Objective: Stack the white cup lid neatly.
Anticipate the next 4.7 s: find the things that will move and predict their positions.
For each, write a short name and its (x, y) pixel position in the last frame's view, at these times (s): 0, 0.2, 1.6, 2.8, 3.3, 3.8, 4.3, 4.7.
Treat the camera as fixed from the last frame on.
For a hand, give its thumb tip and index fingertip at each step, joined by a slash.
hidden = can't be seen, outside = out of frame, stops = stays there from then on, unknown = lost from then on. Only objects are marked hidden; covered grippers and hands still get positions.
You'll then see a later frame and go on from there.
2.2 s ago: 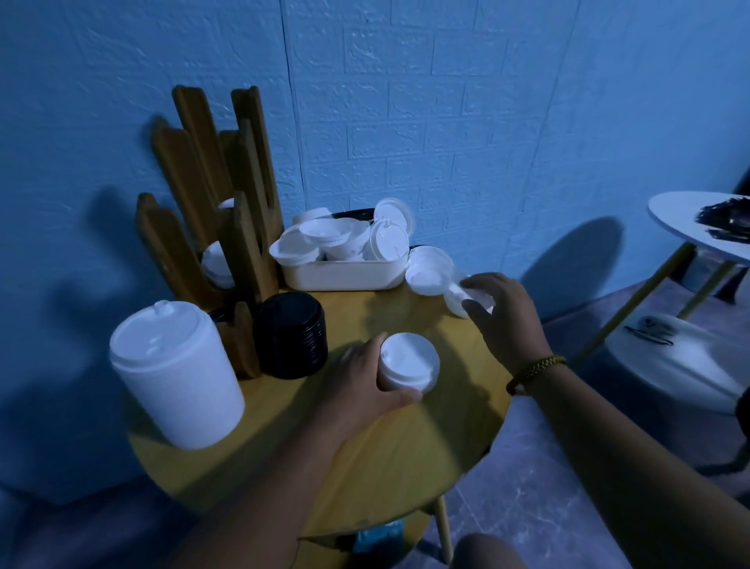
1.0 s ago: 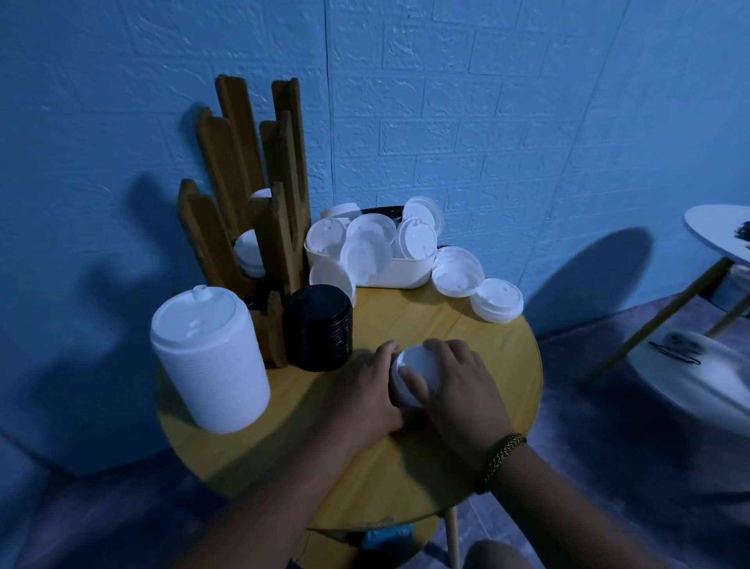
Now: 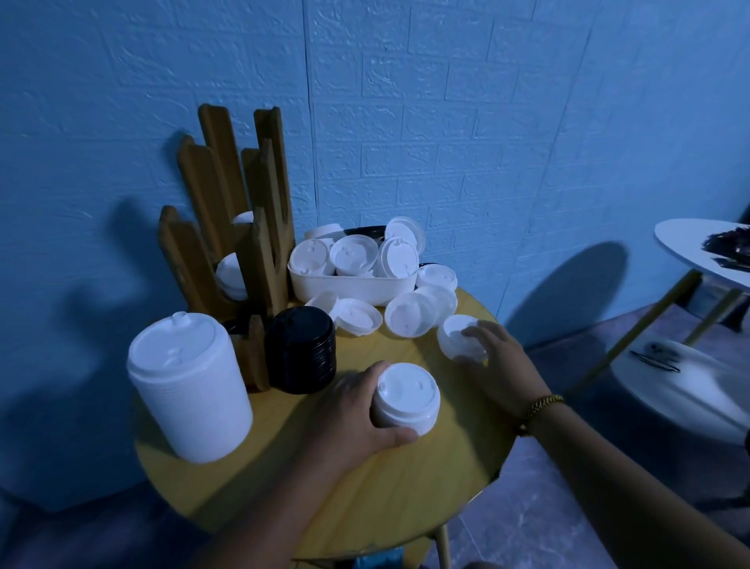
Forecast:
short stack of white cup lids: (407, 400) (407, 400) (391, 413) (391, 415) (398, 409) (396, 408) (392, 410) (391, 414)
white cup lid: (461, 337) (453, 348) (394, 398) (396, 398) (396, 396) (395, 396) (383, 400) hidden
white cup lid: hidden hidden (450, 352) (450, 352) (449, 349) (447, 381) (418, 371) (395, 394)
left hand: (416, 432)/(389, 357) (415, 432)/(390, 356) (401, 438)/(380, 367) (404, 447)/(384, 363) (410, 431)/(386, 371) (407, 431)/(383, 373) (409, 438)/(378, 367) (401, 443)/(368, 352)
right hand: (458, 360)/(462, 336) (441, 371)/(459, 334) (383, 429)/(404, 354) (389, 431)/(385, 369) (461, 348)/(458, 355) (464, 367)/(482, 364) (416, 392)/(421, 342) (387, 419)/(378, 373)

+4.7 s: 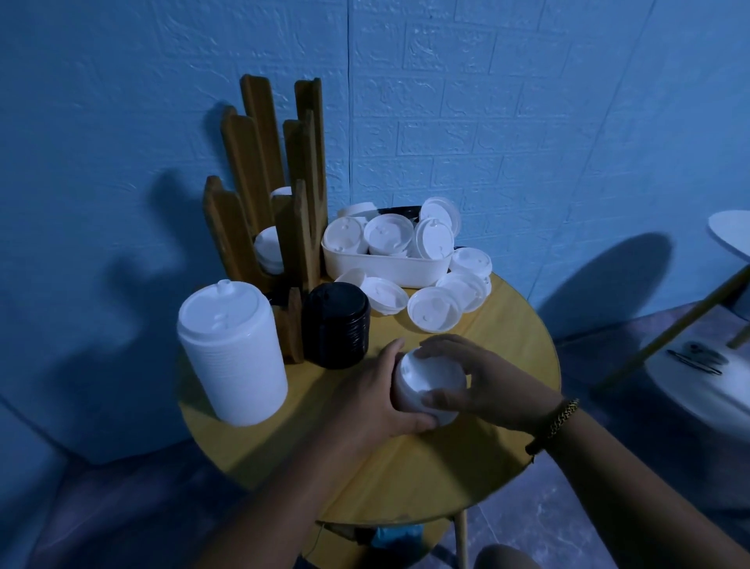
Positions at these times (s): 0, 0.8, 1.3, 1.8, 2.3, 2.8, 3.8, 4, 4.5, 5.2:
white cup lid: (434, 310) (440, 301) (501, 350) (501, 335) (499, 376) (422, 364) (429, 368) (427, 365) stops
white cup lid: (462, 291) (462, 291) (489, 373) (456, 312) (456, 312) (456, 312) (456, 312) (456, 312) (453, 311) (462, 347)
left hand: (434, 421)/(403, 330) (435, 412)/(412, 340) (431, 414)/(411, 341) (433, 412)/(409, 339) (431, 412)/(407, 340) (426, 409)/(396, 328) (429, 408)/(406, 333) (437, 410)/(406, 333) (439, 402)/(411, 341) (435, 404)/(409, 341)
right hand: (423, 397)/(414, 352) (460, 336)/(437, 321) (521, 334)/(527, 329) (524, 331)/(522, 333) (484, 404)/(488, 338) (398, 391)/(417, 329) (416, 393)/(422, 334) (413, 392)/(422, 334) (459, 329)/(456, 326) (485, 356)/(477, 318)

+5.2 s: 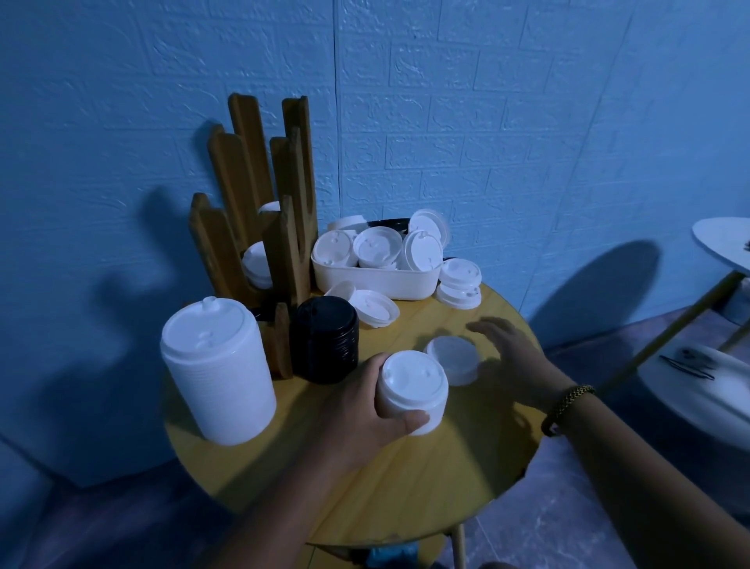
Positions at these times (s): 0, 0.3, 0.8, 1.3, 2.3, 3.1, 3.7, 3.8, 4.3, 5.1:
short stack of white cup lids: (412, 392) (410, 390) (408, 391) (408, 400) (384, 400) (389, 402) (389, 403) (388, 403) (389, 405) (377, 408)
white cup lid: (452, 359) (458, 366) (432, 354) (413, 376) (384, 384) (389, 384) (389, 385) (388, 384) (389, 386) hidden
white cup lid: (374, 307) (374, 307) (374, 307) (374, 307) (372, 306) (445, 369) (455, 389) (455, 392) (452, 400) (384, 384)
left hand: (424, 418)/(397, 354) (426, 415)/(396, 353) (426, 419)/(395, 355) (429, 423)/(391, 348) (391, 429)/(366, 354) (397, 433)/(375, 364) (398, 432)/(373, 365) (398, 431)/(373, 363) (399, 435)/(375, 365) (396, 430)/(365, 359)
right hand: (475, 367)/(466, 329) (441, 391)/(454, 330) (431, 379)/(434, 328) (407, 397)/(401, 353) (394, 341)/(376, 324) (469, 358)/(459, 341) (451, 385)/(483, 377) (458, 400)/(491, 385) (430, 433)/(457, 351) (366, 409)/(380, 344)

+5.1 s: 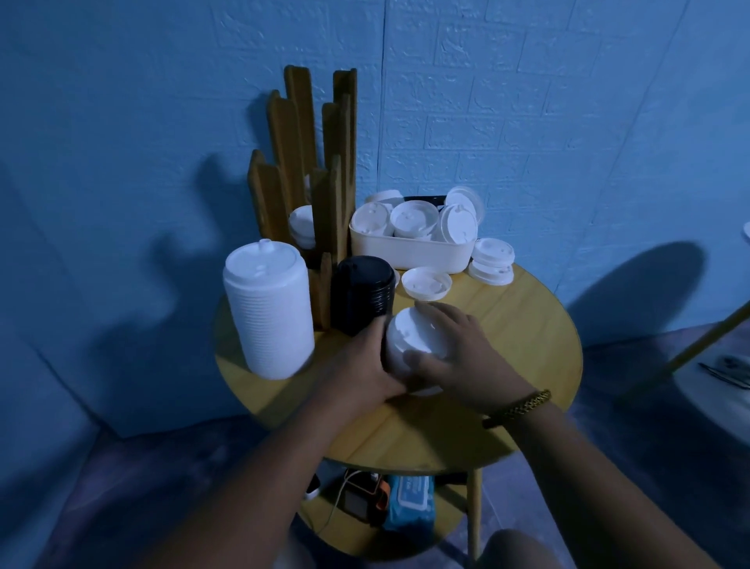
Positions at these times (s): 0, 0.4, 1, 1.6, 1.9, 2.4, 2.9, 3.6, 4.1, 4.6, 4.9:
short stack of white cup lids: (410, 358) (409, 359) (417, 349) (418, 348) (418, 349) (418, 348) (413, 354) (416, 356) (418, 350) (406, 342) (407, 342)
white cup lid: (425, 283) (425, 283) (425, 282) (475, 325) (480, 338) (473, 343) (418, 328) (419, 331) (418, 330) (406, 326) (407, 326)
left hand: (428, 378)/(401, 313) (424, 374)/(398, 312) (428, 372)/(403, 308) (430, 374)/(405, 309) (428, 375)/(404, 309) (429, 374)/(405, 308) (428, 375)/(399, 308) (430, 379)/(401, 312) (430, 379)/(401, 308) (417, 373)/(388, 305) (418, 374)/(387, 304)
right hand: (402, 353)/(417, 299) (390, 353)/(424, 310) (438, 307)/(427, 297) (498, 319)/(501, 318) (499, 356)/(502, 315) (456, 360)/(463, 320) (407, 355)/(409, 308) (406, 351)/(406, 309) (445, 301)/(429, 306) (410, 290)/(394, 270) (417, 293)/(412, 289)

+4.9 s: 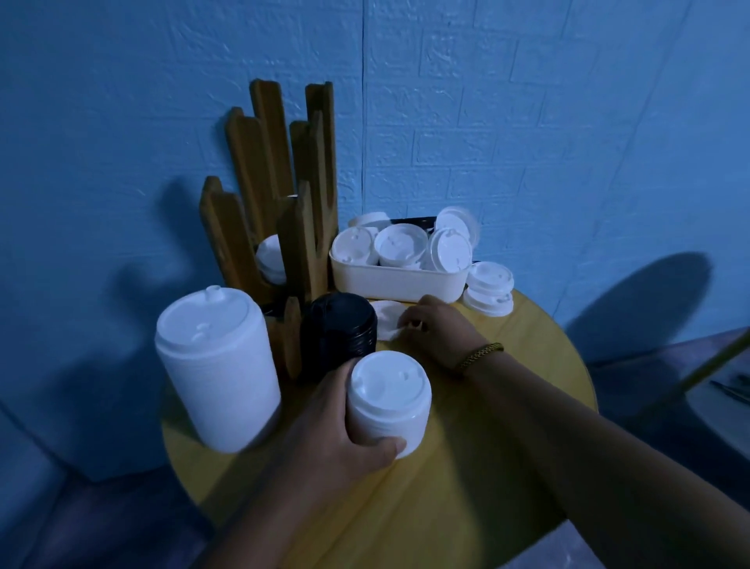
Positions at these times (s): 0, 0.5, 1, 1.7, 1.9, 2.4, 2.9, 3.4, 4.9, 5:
short stack of white cup lids: (389, 402) (391, 405) (393, 405) (394, 405) (394, 407) (401, 426) (401, 429) (458, 408) (458, 367) (457, 367)
white cup lid: (389, 319) (478, 374) (467, 411) (466, 409) (470, 389) (399, 396) (404, 397) (464, 379) (461, 345) (458, 346)
white cup lid: (487, 303) (487, 303) (487, 303) (487, 303) (487, 303) (487, 303) (487, 303) (487, 303) (487, 303) (486, 280)
left hand: (403, 445)/(366, 354) (407, 448)/(372, 358) (408, 447)/(372, 357) (405, 443)/(371, 356) (408, 450)/(372, 356) (412, 463)/(383, 366) (416, 467)/(384, 357) (468, 429)/(453, 352) (472, 394)/(443, 323) (469, 396)/(440, 323)
right hand: (405, 330)/(398, 325) (512, 383)/(520, 409) (467, 426)/(475, 362) (461, 454)/(474, 389) (457, 416)/(474, 361) (400, 433)/(396, 373) (417, 429)/(397, 384) (460, 411)/(454, 366) (490, 309)/(492, 289) (484, 295)/(485, 278)

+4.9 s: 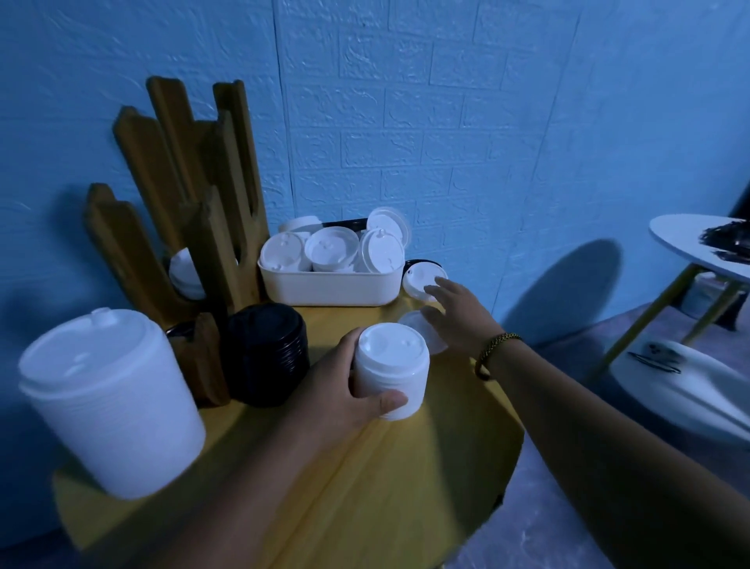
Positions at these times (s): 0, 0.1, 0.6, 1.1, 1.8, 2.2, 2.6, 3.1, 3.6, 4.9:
short stack of white cup lids: (391, 370) (390, 370) (389, 369) (390, 369) (389, 369) (387, 383) (381, 418) (368, 429) (371, 415) (370, 415)
white cup lid: (393, 347) (390, 348) (389, 349) (389, 348) (389, 348) (374, 357) hidden hidden hidden hidden
white cup lid: (423, 280) (420, 279) (417, 281) (422, 301) (425, 296) (407, 334) (379, 387) (358, 400) (363, 396) (362, 396)
left hand: (406, 396)/(375, 326) (403, 398)/(372, 326) (403, 403)/(371, 330) (403, 401)/(371, 329) (403, 401)/(371, 326) (402, 407)/(375, 333) (391, 444)/(366, 358) (385, 455)/(344, 364) stops
right hand: (426, 307)/(427, 287) (419, 294)/(420, 277) (413, 285)/(418, 290) (407, 301)/(420, 299) (414, 290)/(421, 297) (399, 352)/(397, 309) (367, 414)/(366, 349) (354, 425)/(344, 362) (412, 360)/(410, 334) (415, 353)/(440, 307)

